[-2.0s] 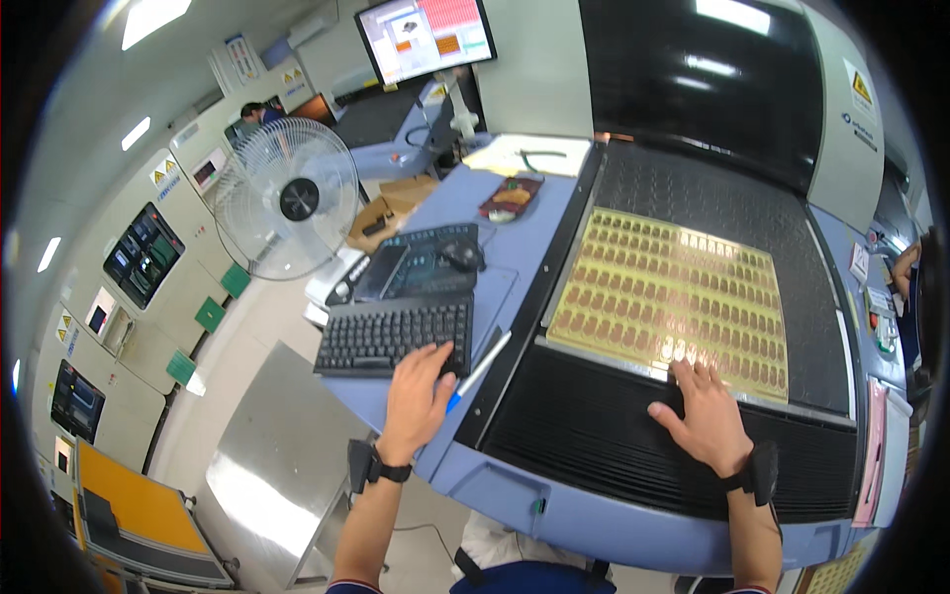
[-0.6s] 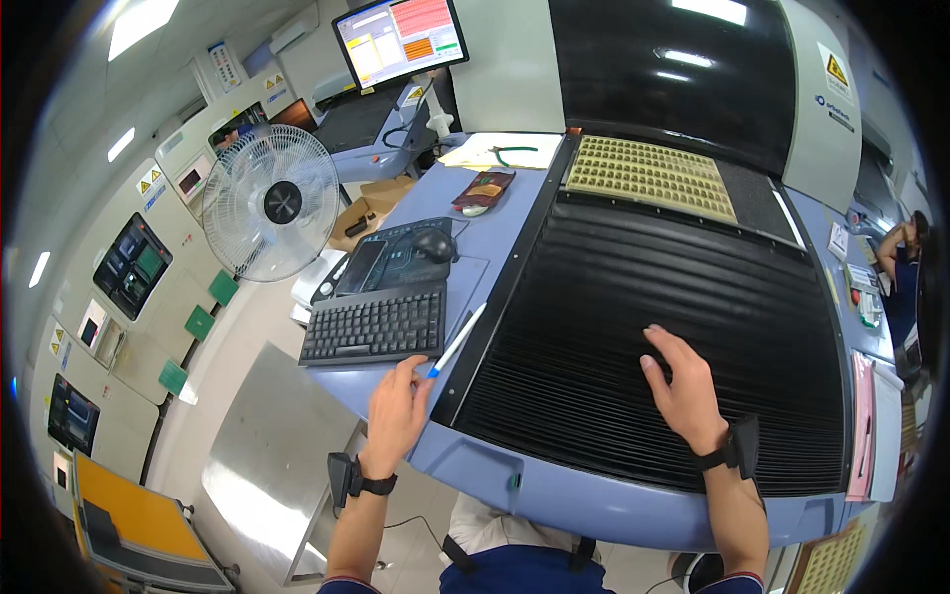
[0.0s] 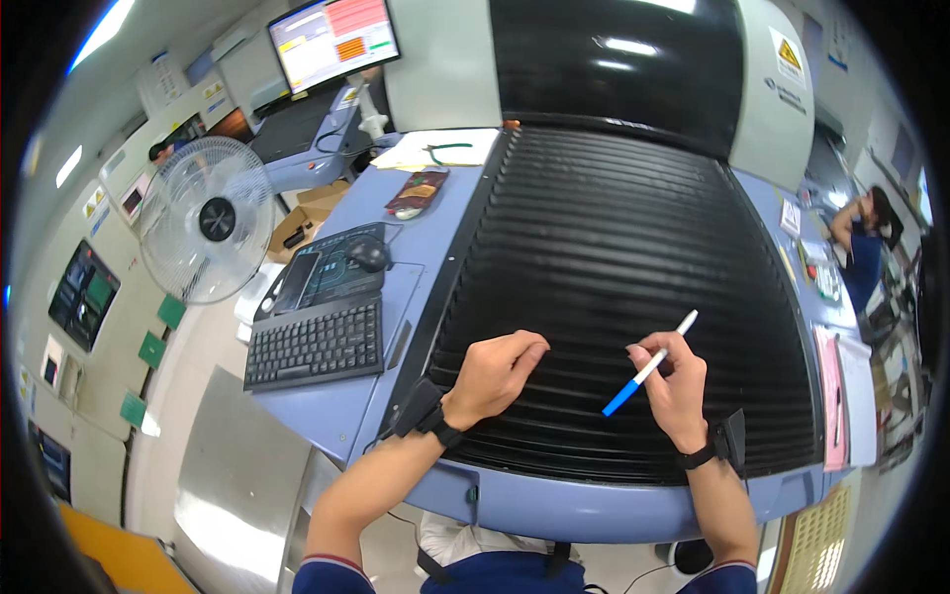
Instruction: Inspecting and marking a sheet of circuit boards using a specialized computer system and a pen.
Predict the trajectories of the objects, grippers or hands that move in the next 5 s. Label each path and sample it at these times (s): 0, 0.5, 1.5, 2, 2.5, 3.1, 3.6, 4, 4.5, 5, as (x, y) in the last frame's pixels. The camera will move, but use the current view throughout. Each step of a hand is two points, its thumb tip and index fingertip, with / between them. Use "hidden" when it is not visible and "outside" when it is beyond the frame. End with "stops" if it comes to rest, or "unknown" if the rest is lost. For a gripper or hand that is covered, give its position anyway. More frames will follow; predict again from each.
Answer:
white pen with blue cap: (650, 364) (617, 403) (588, 433) (593, 435) (619, 416) (653, 393) (645, 394) (642, 386) stops
left hand: (543, 347)/(544, 345) (541, 391)/(550, 385) (524, 404)/(507, 428) (512, 409)/(493, 438) (504, 393)/(481, 428) (498, 411)/(480, 430) (492, 428)/(480, 423) (558, 443)/(564, 432) (557, 463)/(559, 443) outside/(578, 591)
right hand: (636, 350)/(640, 346) (600, 395)/(607, 381) (584, 439)/(581, 426) (585, 444)/(578, 421) (602, 413)/(605, 396) (633, 377)/(637, 364) (627, 382)/(631, 367) (627, 375)/(631, 362) stops

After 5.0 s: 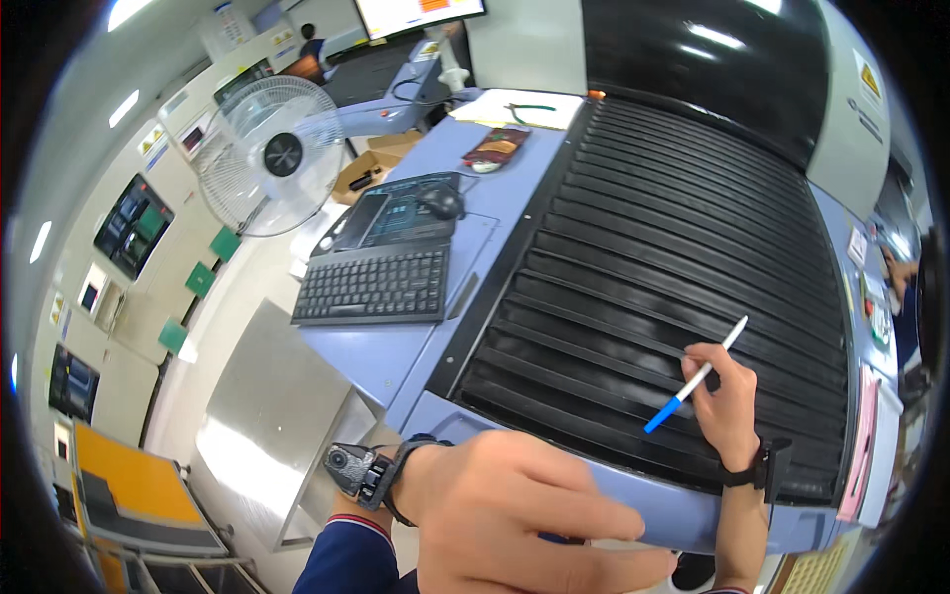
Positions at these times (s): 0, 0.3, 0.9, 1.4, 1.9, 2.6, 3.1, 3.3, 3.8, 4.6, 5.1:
white pen with blue cap: (698, 376) (694, 377) (694, 378) (684, 393) (689, 384) (701, 374) (769, 352) (749, 348) (742, 348) (700, 532) (688, 542)
yellow-green circuit board sheet: hidden hidden hidden hidden hidden (664, 109) (664, 109) (664, 244) (682, 240) (505, 381) (497, 381)
left hand: outside/(623, 588) outside (614, 374)/(574, 362) (620, 392)/(593, 378) (600, 344)/(591, 336) (576, 303)/(569, 295) (564, 288)/(533, 231) (562, 299)/(537, 245) (549, 295)/(514, 238) (381, 455)/(356, 404) (373, 457)/(349, 404)
right hand: (688, 364)/(691, 353) (685, 365)/(688, 354) (683, 367)/(687, 355) (671, 379)/(674, 368) (676, 375)/(681, 364) (695, 356)/(699, 348) (762, 321)/(751, 312) (734, 329)/(743, 306) (712, 340)/(733, 315) (660, 511)/(660, 505) (651, 515)/(652, 512)

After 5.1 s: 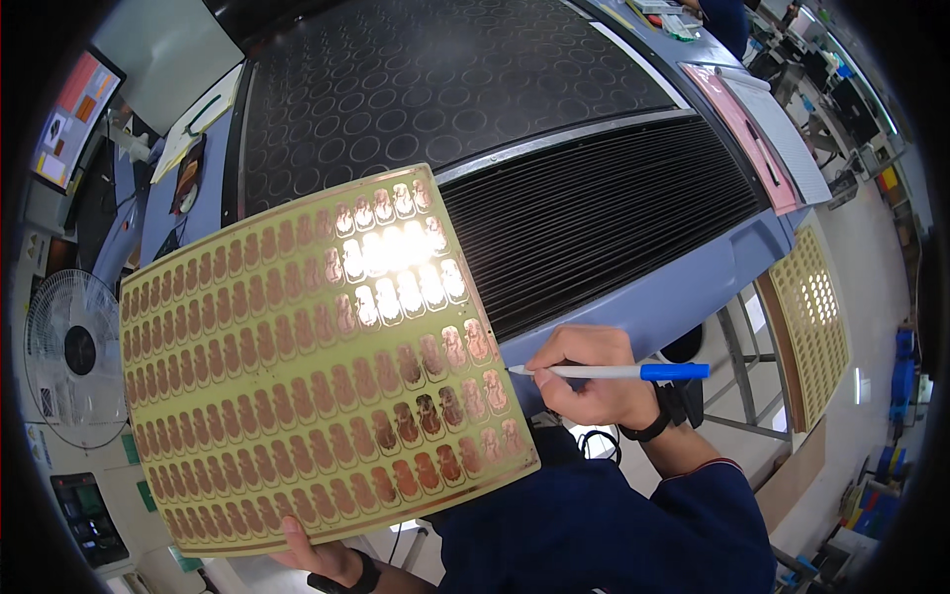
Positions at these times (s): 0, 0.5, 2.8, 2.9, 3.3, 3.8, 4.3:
white pen with blue cap: (610, 371) (638, 327) (882, 401) (883, 394) (772, 348) (751, 300) (764, 296)
yellow-green circuit board sheet: (312, 368) (299, 374) hidden hidden hidden (217, 568) (217, 568)
yellow-green circuit board sheet: (812, 322) (812, 322) (830, 68) (819, 52) outside (478, 32) (514, 41)
left hand: (284, 522)/(240, 495) (280, 540)/(246, 508) (234, 412)/(240, 403) (236, 412)/(241, 405) (234, 408)/(237, 402) (243, 410)/(247, 405) (247, 409)/(247, 402)
right hand: (538, 377)/(537, 372) (585, 337)/(583, 339) (905, 331)/(905, 309) (904, 316)/(903, 293) (767, 212)/(751, 193) (723, 215)/(719, 208) (736, 209)/(716, 174)

